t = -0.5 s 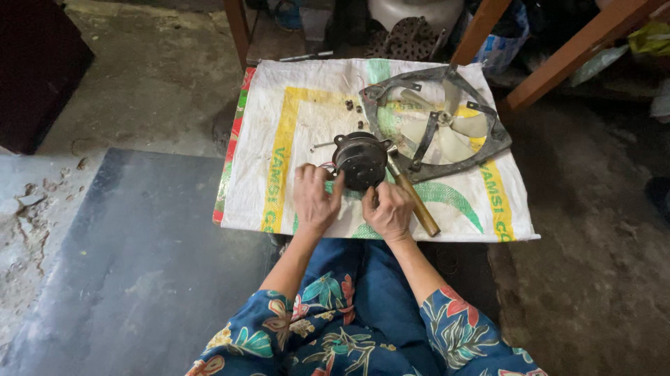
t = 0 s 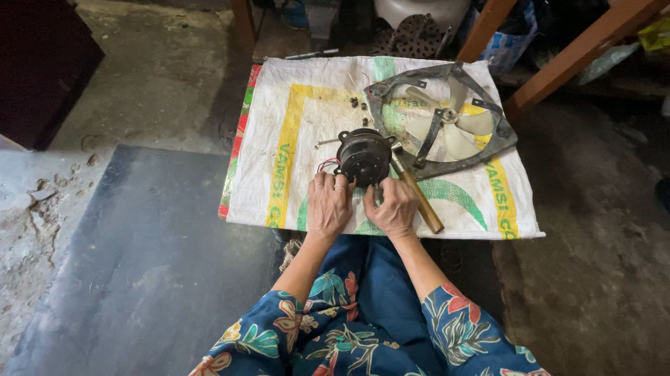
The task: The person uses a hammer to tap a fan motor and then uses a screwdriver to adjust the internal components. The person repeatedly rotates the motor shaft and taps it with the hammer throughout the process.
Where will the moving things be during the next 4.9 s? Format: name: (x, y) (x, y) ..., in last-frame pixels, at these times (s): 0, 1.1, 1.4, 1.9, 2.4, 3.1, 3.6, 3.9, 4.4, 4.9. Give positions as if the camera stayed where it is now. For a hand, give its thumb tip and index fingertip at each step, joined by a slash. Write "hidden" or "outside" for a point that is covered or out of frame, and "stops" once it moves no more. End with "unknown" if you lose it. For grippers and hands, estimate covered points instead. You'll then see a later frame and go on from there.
left hand: (353, 185)/(343, 182) (340, 192)/(341, 183) (348, 191)/(341, 184) (349, 182)/(341, 181) (348, 184)/(338, 182) (347, 194)/(343, 183) (347, 195)/(345, 187) (346, 195)/(337, 180) (346, 197)/(342, 183) (356, 190)/(342, 184)
right hand: (372, 186)/(382, 189) (372, 189)/(380, 190) (385, 185)/(385, 182) (386, 180)/(392, 168) (386, 180)/(389, 168) (391, 187)/(381, 186) stops

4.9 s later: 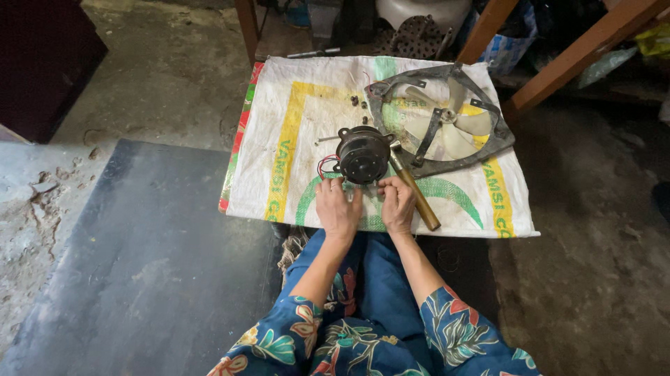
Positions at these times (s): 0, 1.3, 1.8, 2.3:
black round fan motor with red wires: (363, 155) (359, 134) stops
left hand: (356, 187)/(342, 180) (347, 152)/(338, 158) (343, 154)/(339, 157) (338, 163)/(340, 160)
right hand: (389, 184)/(380, 185) (359, 154)/(375, 113) (378, 156)/(393, 143) (381, 166)/(373, 169)

